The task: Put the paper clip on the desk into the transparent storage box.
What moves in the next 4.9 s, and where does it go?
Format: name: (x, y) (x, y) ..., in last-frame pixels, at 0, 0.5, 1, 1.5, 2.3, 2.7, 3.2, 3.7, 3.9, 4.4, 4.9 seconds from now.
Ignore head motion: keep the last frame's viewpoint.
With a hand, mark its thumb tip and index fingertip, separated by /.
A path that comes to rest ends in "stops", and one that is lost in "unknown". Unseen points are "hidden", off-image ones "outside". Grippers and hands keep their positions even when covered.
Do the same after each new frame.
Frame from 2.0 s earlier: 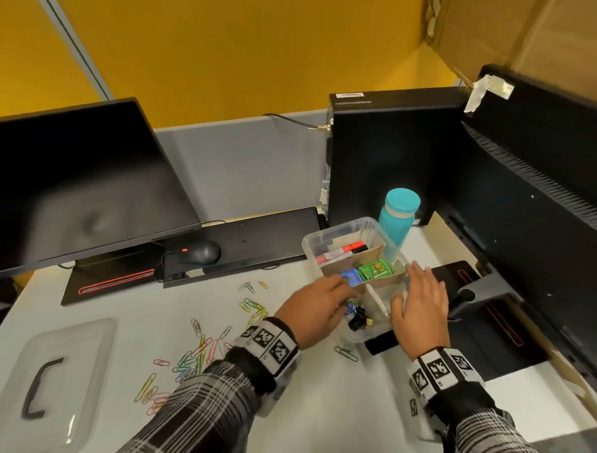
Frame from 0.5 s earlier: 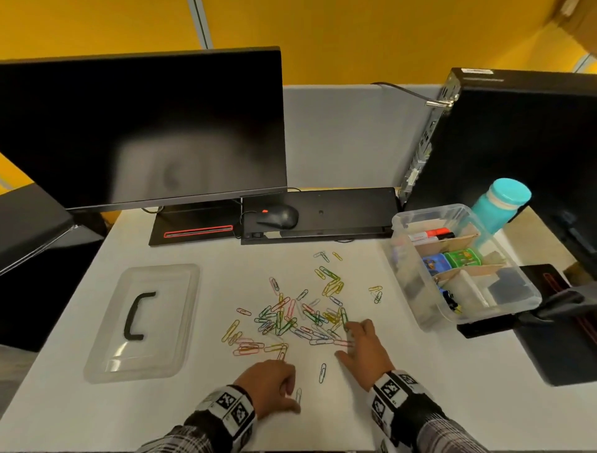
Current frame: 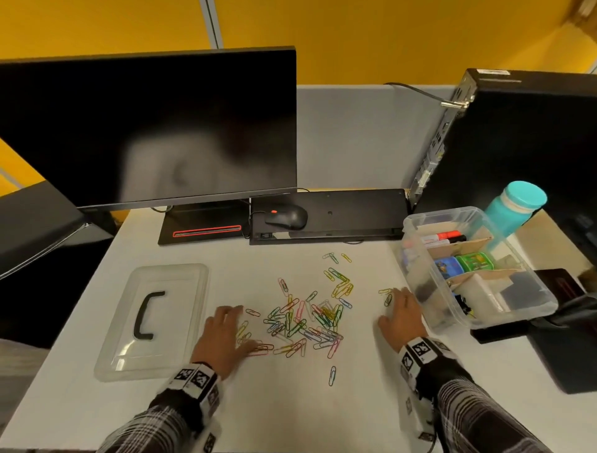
transparent storage box: (474, 273) (474, 273) (474, 273) (474, 273) (474, 273) (476, 269) (446, 273) (391, 261) stops
bunch of colorful paper clips: (303, 322) (315, 322) (311, 319) (314, 315) (313, 328) (310, 327) (312, 328) (299, 326) (295, 323) (302, 320) (302, 322)
left hand: (259, 338)/(243, 305) (293, 321)/(297, 298) (275, 309)/(289, 287) (285, 301)/(304, 283) (305, 311)/(316, 295) (270, 372)/(274, 309) (289, 337)/(282, 312) (275, 341)/(279, 298) (280, 343)/(290, 290) (290, 319)/(300, 305) (286, 314)/(290, 309)
right hand: (383, 315)/(396, 289) (339, 332)/(348, 299) (313, 334)/(330, 303) (347, 313)/(332, 280) (336, 327)/(322, 293) (429, 290)/(437, 254) (411, 314)/(412, 278) (313, 301)/(325, 271) (283, 343)/(310, 303) (311, 323)/(310, 310) (318, 319)/(314, 310)

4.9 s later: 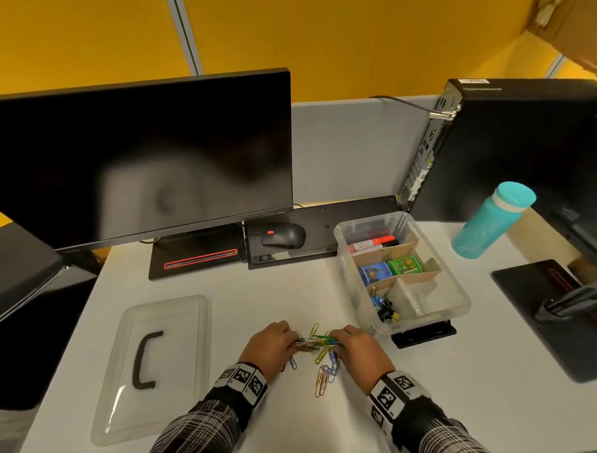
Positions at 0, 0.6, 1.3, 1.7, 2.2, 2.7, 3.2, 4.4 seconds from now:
bunch of colorful paper clips: (315, 346) (317, 352) (316, 352) (352, 338) (349, 349) (345, 359) (316, 359) (320, 354)
left hand: (299, 340)/(300, 333) (297, 338)/(298, 330) (299, 345)/(303, 338) (361, 321)/(363, 310) (424, 286)/(426, 286) (344, 266)/(357, 262) (289, 383)/(276, 344) (304, 343)/(304, 340)
right hand: (332, 341)/(326, 331) (389, 331)/(377, 311) (419, 287)/(419, 283) (490, 279)/(480, 260) (469, 308)/(458, 281) (438, 304)/(427, 279) (326, 372)/(350, 328) (337, 349)/(329, 346)

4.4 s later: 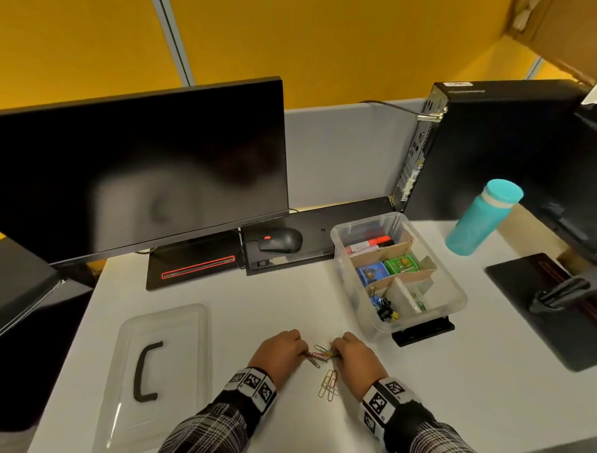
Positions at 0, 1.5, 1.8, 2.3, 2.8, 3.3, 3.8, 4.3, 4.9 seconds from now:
bunch of colorful paper clips: (322, 357) (434, 300) (434, 300) (434, 300) (318, 366) (308, 361) (307, 354) (335, 351) (359, 358)
left hand: (306, 346)/(306, 344) (408, 293)/(409, 288) (432, 284)/(426, 287) (396, 281)/(400, 274) (299, 380)/(289, 339) (296, 359)/(295, 347) (293, 352)/(292, 346) (288, 350)/(294, 347) (282, 318)/(278, 337)
right hand: (338, 351)/(331, 348) (457, 288)/(446, 271) (459, 287)/(442, 277) (450, 291)/(448, 267) (332, 399)/(323, 333) (312, 369)/(310, 354) (312, 352)/(317, 353) (333, 339)/(327, 343) (348, 338)/(349, 345)

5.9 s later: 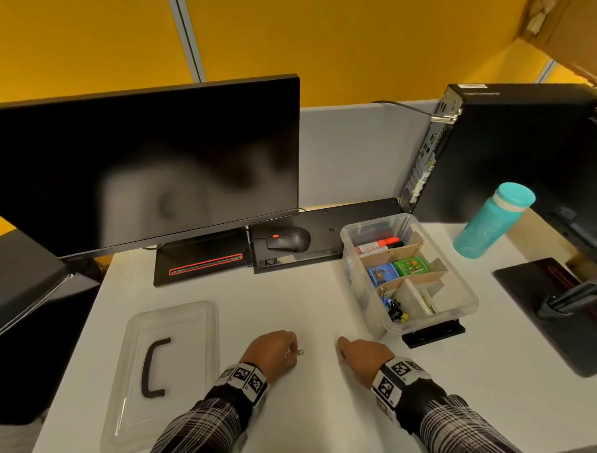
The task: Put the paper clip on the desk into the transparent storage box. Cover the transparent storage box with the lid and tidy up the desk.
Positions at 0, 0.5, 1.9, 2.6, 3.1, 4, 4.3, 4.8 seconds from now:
clear lid with black handle: (163, 374) (163, 374) (163, 374) (163, 374) (163, 374) (174, 326) (240, 275) (399, 265)
left hand: (294, 348)/(295, 348) (285, 345)/(286, 347) (442, 278)/(431, 278) (444, 272)/(437, 270) (203, 303)/(184, 297) (149, 261)/(143, 263) (186, 220)/(185, 221) (341, 215)/(339, 212)
right hand: (351, 357)/(343, 346) (436, 266)/(436, 266) (456, 278)/(443, 270) (456, 280)/(449, 267) (329, 299)/(318, 277) (216, 333)/(221, 288) (296, 274)/(304, 248) (451, 262)/(448, 252)

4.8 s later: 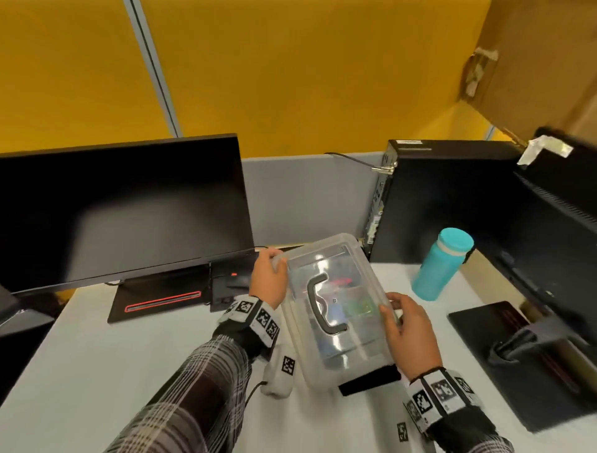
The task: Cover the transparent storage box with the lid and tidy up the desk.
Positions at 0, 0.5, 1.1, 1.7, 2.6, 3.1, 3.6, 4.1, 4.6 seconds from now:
transparent storage box: (347, 322) (347, 322) (349, 336) (339, 331) (344, 317) (346, 316) (347, 319) (346, 314) (347, 313)
clear lid with black handle: (332, 308) (353, 314) (354, 324) (338, 306) (346, 301) (344, 294) (351, 305) (349, 299) (350, 298)
left hand: (283, 257)/(283, 254) (307, 264)/(309, 261) (282, 306)/(284, 292) (274, 311)/(270, 299) (300, 315)/(286, 299) (290, 299)/(281, 283) (296, 317)/(286, 301) (310, 313)/(278, 289) (328, 307)/(287, 295)
right hand: (383, 306)/(384, 295) (397, 310)/(395, 303) (377, 287)/(384, 288) (375, 295)/(382, 298) (387, 283)/(386, 269) (374, 288)/(384, 265) (387, 295)/(390, 275) (385, 288)/(390, 270) (385, 288)/(391, 269)

